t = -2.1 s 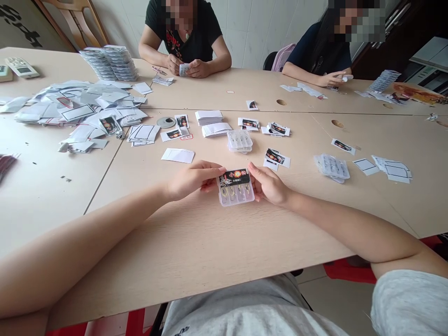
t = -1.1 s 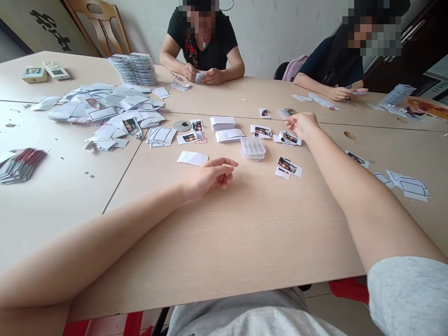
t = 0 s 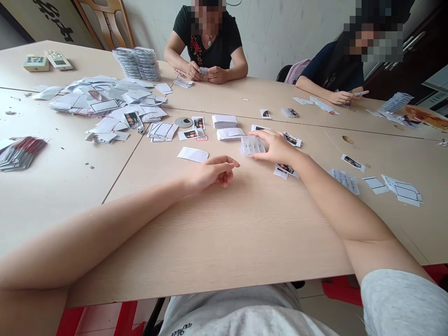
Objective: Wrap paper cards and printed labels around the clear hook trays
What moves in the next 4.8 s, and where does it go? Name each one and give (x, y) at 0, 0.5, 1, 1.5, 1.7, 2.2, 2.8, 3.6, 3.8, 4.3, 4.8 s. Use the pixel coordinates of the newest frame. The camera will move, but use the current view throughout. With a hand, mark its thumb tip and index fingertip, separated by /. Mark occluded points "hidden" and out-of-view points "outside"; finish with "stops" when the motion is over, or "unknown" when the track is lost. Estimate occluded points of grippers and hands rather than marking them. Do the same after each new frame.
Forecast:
clear plastic hook tray: (253, 145) (252, 161) (250, 194) stops
black printed label: (286, 169) (286, 169) (286, 169) (284, 165) (277, 162) (245, 170) (242, 171) (241, 165) (242, 164) (241, 168) (236, 168)
white label backing paper: hidden hidden hidden hidden hidden (262, 174) (252, 180) (253, 173) stops
left hand: (234, 166)/(239, 169) (240, 166)/(243, 172) (243, 173)/(235, 177) (242, 179)/(238, 180) (243, 178)/(239, 180) (246, 173)/(242, 177) (248, 187)/(243, 182) (245, 177)/(240, 180) (244, 175)/(238, 179) (240, 171)/(233, 174) (233, 169)/(224, 173)
right hand: (251, 157)/(247, 136) (250, 181)/(249, 138) (269, 192)/(256, 170) (288, 175)/(291, 167) (281, 173)/(283, 166) (255, 186)/(253, 170) (252, 189)/(248, 188) (254, 180)/(252, 180) (254, 179)/(253, 178) (257, 177)/(257, 177) (260, 175)/(260, 174)

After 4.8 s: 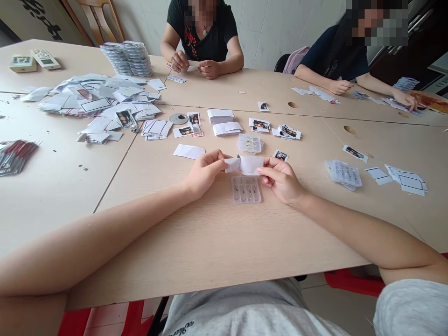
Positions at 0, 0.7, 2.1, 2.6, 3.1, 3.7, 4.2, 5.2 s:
black printed label: (232, 164) (229, 164) (227, 157) (226, 155) (225, 156) (225, 155) (238, 165) (235, 168)
white label backing paper: (252, 165) (252, 164) (254, 158) (253, 158) (253, 158) (254, 159) (271, 160) (268, 155)
left hand: (229, 165)/(221, 169) (224, 163)/(214, 165) (217, 155)/(210, 154) (216, 152)/(209, 154) (214, 155)/(206, 156) (215, 154)/(209, 153) (231, 164)/(223, 165) (225, 165)/(219, 164)
right hand: (258, 170)/(258, 170) (262, 167)/(262, 166) (265, 163)/(268, 162) (265, 163)/(268, 162) (265, 164)/(269, 163) (272, 154)/(267, 158) (252, 177)/(251, 175) (257, 177)/(257, 180)

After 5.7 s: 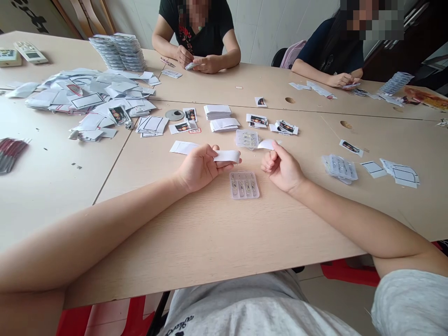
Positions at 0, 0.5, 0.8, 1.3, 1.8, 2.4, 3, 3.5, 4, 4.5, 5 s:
clear plastic hook tray: (244, 185) (244, 185) (244, 185) (244, 186) (245, 187) (245, 187) (242, 179) (241, 176) (240, 169) (238, 172) (243, 177)
black printed label: (226, 156) (241, 167) (246, 167) (260, 159) (245, 174) (244, 173) (244, 171) (245, 168) (245, 173) (241, 170) (242, 167)
white label backing paper: (267, 145) (274, 151) stops
left hand: (219, 155)/(216, 155) (235, 165)/(227, 168) (237, 164)/(230, 171) (249, 206)/(246, 183) (244, 173)/(232, 178) (242, 174)/(235, 179) (242, 191)/(236, 173) (237, 182)/(235, 166) (244, 185)/(241, 169) (239, 183)/(239, 165) (231, 180)/(238, 168)
right hand: (273, 140)/(276, 161) (249, 179)/(256, 164) (258, 169)/(256, 169) (261, 156)/(265, 163) (248, 173)/(259, 178) (250, 168)/(252, 171) (254, 166)/(257, 172) (256, 169)/(259, 177) (260, 175)/(261, 183) (255, 174)/(258, 181) (254, 168)/(255, 172)

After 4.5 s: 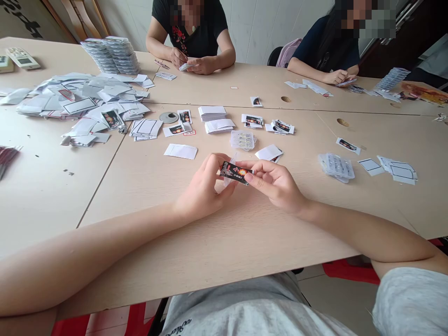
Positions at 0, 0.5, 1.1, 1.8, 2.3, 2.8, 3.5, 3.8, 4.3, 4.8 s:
clear plastic hook tray: (232, 175) (238, 179) (237, 178) (238, 179) (238, 179) (237, 177) (238, 180) stops
left hand: (234, 185)/(233, 167) (226, 183)/(232, 171) (229, 170)/(222, 174) (228, 167)/(219, 177) (229, 169)/(223, 175) (233, 167)/(224, 174) (231, 170)/(222, 179) stops
right hand: (248, 177)/(252, 183) (247, 171)/(249, 175) (247, 169)/(251, 175) (247, 169)/(252, 176) (247, 169)/(254, 177) (248, 168)/(256, 178) (248, 169)/(259, 178) stops

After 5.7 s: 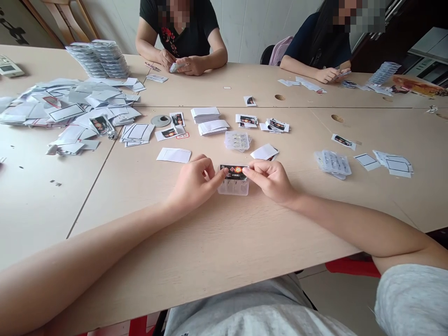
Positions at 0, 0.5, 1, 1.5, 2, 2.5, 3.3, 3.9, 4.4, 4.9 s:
clear plastic hook tray: (234, 182) (231, 198) (233, 188) (233, 184) (232, 184) (231, 182) (230, 182) (241, 118) (221, 94) (221, 94)
black printed label: (234, 173) (229, 189) (232, 178) (231, 174) (232, 174) (231, 172) (230, 172) (240, 111) (224, 93) (224, 93)
left hand: (227, 171)/(210, 182) (238, 182)/(225, 198) (232, 171)/(227, 187) (231, 172)/(231, 176) (231, 175)/(233, 170) (231, 171)/(231, 168) (231, 177)/(232, 168) (212, 176)/(214, 152) (210, 178)/(216, 158) (211, 177)/(215, 157)
right hand: (245, 170)/(268, 180) (239, 185)/(265, 192) (245, 167)/(255, 177) (239, 170)/(241, 180) (242, 166)/(240, 181) (237, 177)/(236, 178) (238, 173)/(238, 178) (250, 113)/(256, 117) (242, 115)/(243, 112) (236, 147)/(226, 122)

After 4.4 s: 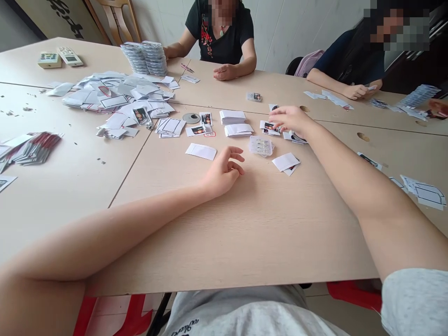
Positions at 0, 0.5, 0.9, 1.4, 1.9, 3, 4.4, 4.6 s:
white label backing paper: (285, 161) (285, 161) (285, 161) (286, 161) (297, 142) (310, 146) stops
clear plastic hook tray: (260, 146) (264, 137) (253, 196) stops
short printed label on white backing: (290, 170) (290, 170) (290, 170) (290, 170) (290, 170) (274, 165) (253, 168) (253, 169)
left hand: (235, 175)/(243, 156) (236, 173)/(242, 156) (234, 171)/(237, 152) (235, 171)/(238, 151) (234, 170)/(237, 151) (247, 165)/(245, 164) (256, 178)/(255, 179) (256, 177)/(254, 178)
right hand: (270, 119)/(271, 116) (261, 149)/(254, 124) (271, 199)/(238, 204) (296, 165)/(279, 148) (305, 153)/(297, 138) (276, 160)/(267, 163) (259, 176)/(260, 179) (260, 175)/(261, 177)

